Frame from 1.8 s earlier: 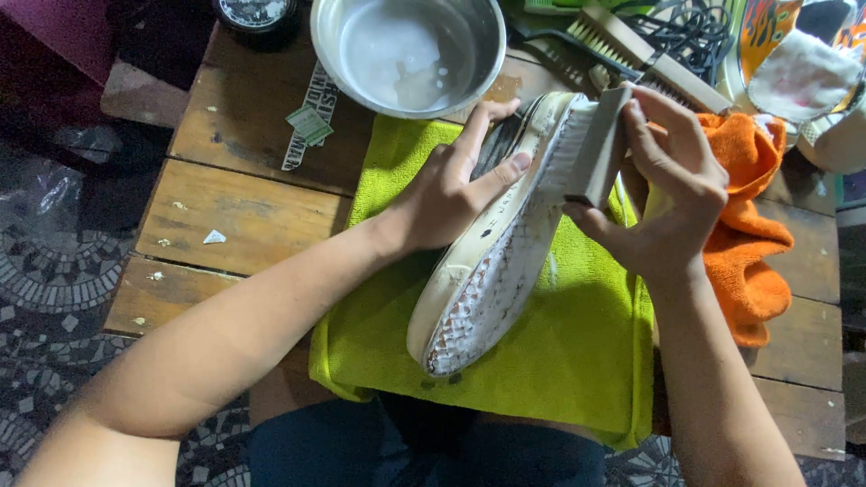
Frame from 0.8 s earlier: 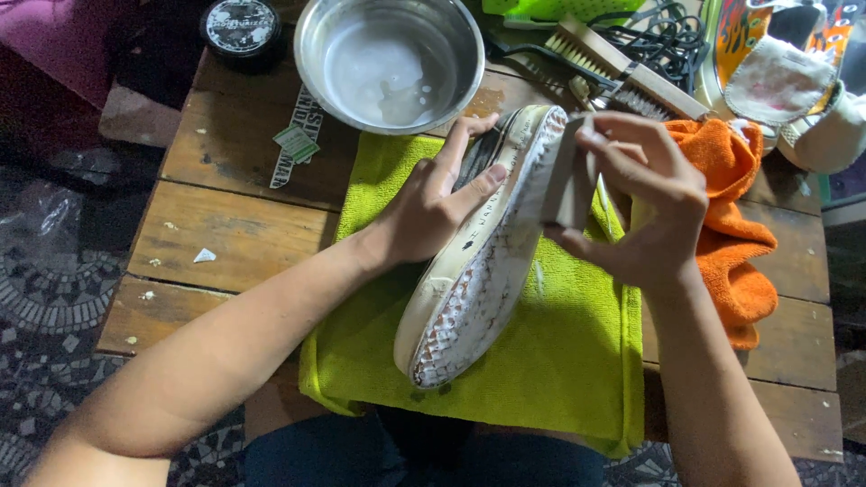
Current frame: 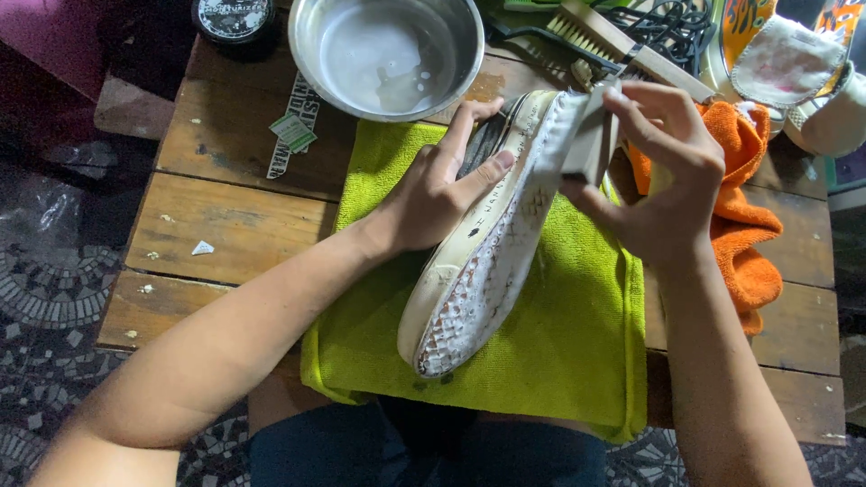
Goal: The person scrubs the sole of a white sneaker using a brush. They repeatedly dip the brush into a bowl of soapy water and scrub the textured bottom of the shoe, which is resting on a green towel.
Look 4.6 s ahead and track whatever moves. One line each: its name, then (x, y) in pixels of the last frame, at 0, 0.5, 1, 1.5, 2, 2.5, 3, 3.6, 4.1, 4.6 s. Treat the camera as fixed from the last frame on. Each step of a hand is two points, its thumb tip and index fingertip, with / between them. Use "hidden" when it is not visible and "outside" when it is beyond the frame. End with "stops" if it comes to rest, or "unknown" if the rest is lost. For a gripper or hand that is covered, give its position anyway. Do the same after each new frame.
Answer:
white-bristled scrub brush: (582, 135) (577, 147) (586, 144) (565, 186) (583, 163) (498, 293) (469, 336) (477, 315) (507, 271) (463, 314)
right hand: (562, 186)/(602, 100) (556, 194)/(596, 107) (563, 181)/(599, 102) (550, 226)/(580, 146) (546, 202)/(590, 134) (494, 324)/(516, 270) (436, 413)/(466, 302) (435, 387)/(476, 274) (478, 342)/(524, 243) (409, 405)/(454, 282)

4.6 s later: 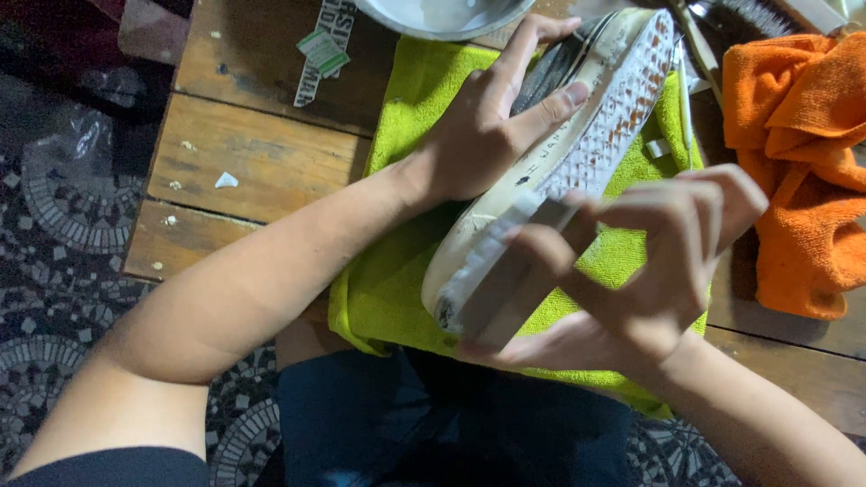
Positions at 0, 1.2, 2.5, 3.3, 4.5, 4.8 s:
white-bristled scrub brush: (517, 271) (483, 329) (506, 296) (620, 175) (756, 85) (700, 109)
right hand: (448, 365)/(510, 233) (457, 369)/(459, 301) (508, 285)/(497, 288) (583, 238)/(630, 136) (787, 125)/(764, 42) (709, 151)/(715, 73)

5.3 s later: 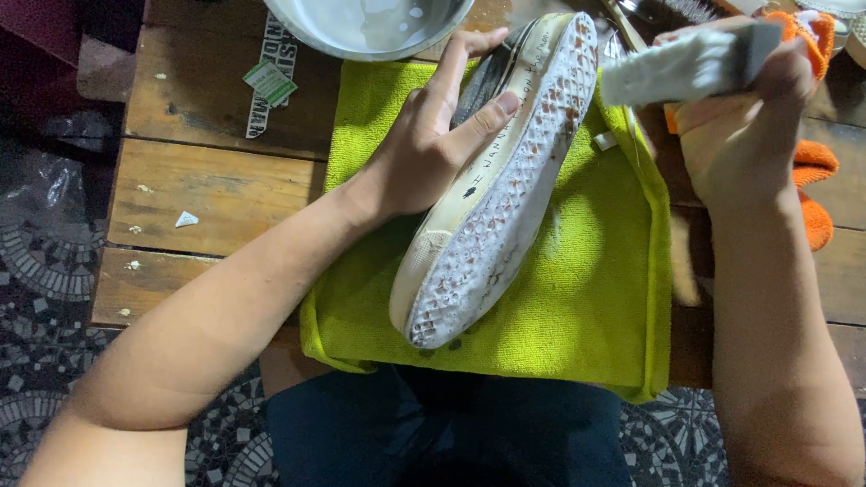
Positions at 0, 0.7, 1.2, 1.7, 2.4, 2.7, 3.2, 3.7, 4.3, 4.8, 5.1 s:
white-bristled scrub brush: (690, 64) (626, 66) (590, 100) (547, 178) (579, 128) (585, 115) (584, 118) (599, 92) (583, 135) (531, 273) (518, 296)
right hand: (768, 62)/(692, 38) (630, 98)/(656, 33) (550, 155)/(616, 79) (524, 212)/(582, 132) (545, 170)/(599, 100) (556, 155)/(609, 83) (550, 155)/(610, 92) (555, 150)/(625, 97) (545, 208)/(603, 120) (514, 325)/(552, 258) (491, 344)/(542, 280)

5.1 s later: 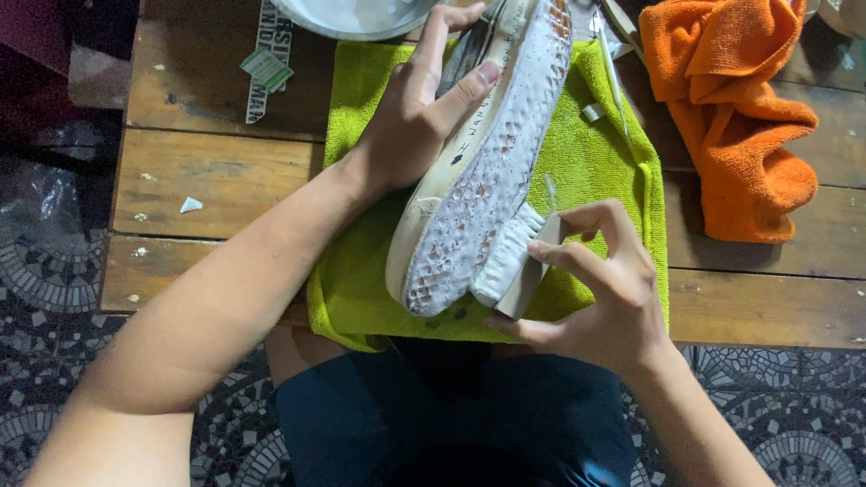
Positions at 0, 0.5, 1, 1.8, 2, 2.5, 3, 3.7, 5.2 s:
white-bristled scrub brush: (517, 262) (531, 249) (518, 267) (535, 155) (463, 287) (527, 161) (533, 176) (544, 157) (561, 98)
right hand: (493, 311)/(538, 244) (484, 300)/(548, 249) (478, 315)/(535, 255) (494, 208)/(560, 146) (446, 340)/(473, 260) (506, 220)/(530, 120) (523, 219)/(545, 133) (537, 176)/(552, 99) (540, 122)/(560, 33)

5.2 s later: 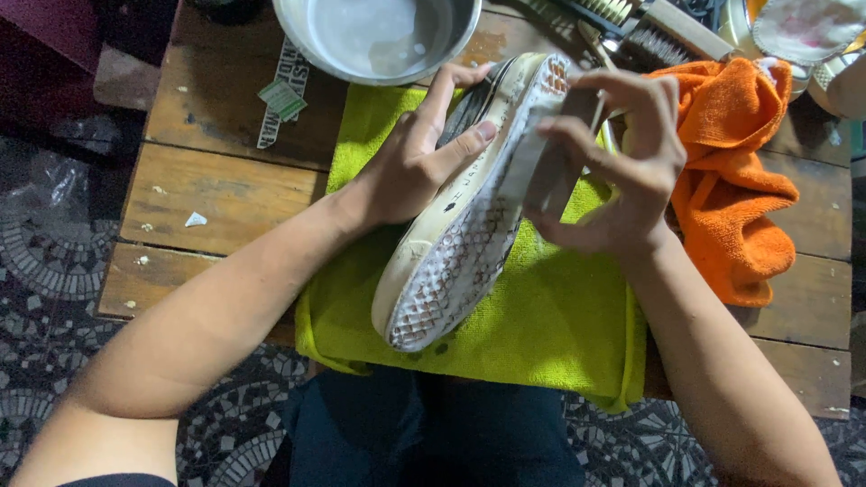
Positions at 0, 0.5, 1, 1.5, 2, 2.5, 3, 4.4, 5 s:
white-bristled scrub brush: (552, 157) (558, 145) (568, 112) (562, 133) (539, 189) (609, 82) (550, 161) (522, 222) (526, 185)
right hand: (532, 175)/(555, 100) (534, 201)/(543, 112) (535, 158)/(575, 74) (537, 185)/(563, 103) (533, 234)/(544, 152) (557, 123)/(636, 39) (528, 206)/(549, 131) (510, 285)/(533, 171) (503, 251)/(558, 146)

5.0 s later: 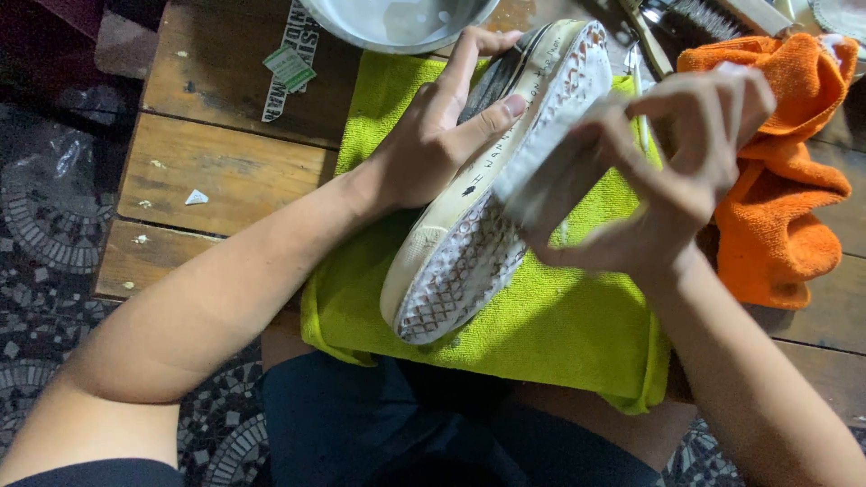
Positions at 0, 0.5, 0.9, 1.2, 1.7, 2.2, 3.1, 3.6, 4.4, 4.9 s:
white-bristled scrub brush: (558, 169) (505, 247) (556, 169) (560, 157) (554, 173) (522, 207) (579, 155) (596, 91) (597, 102) (583, 129)
right hand: (526, 242)/(599, 126) (481, 300)/(538, 205) (517, 223)/(592, 107) (523, 239)/(592, 114) (508, 246)/(580, 126) (492, 281)/(555, 148) (568, 179)/(612, 87) (575, 160)/(631, 52) (574, 165)/(622, 77) (556, 186)/(611, 87)

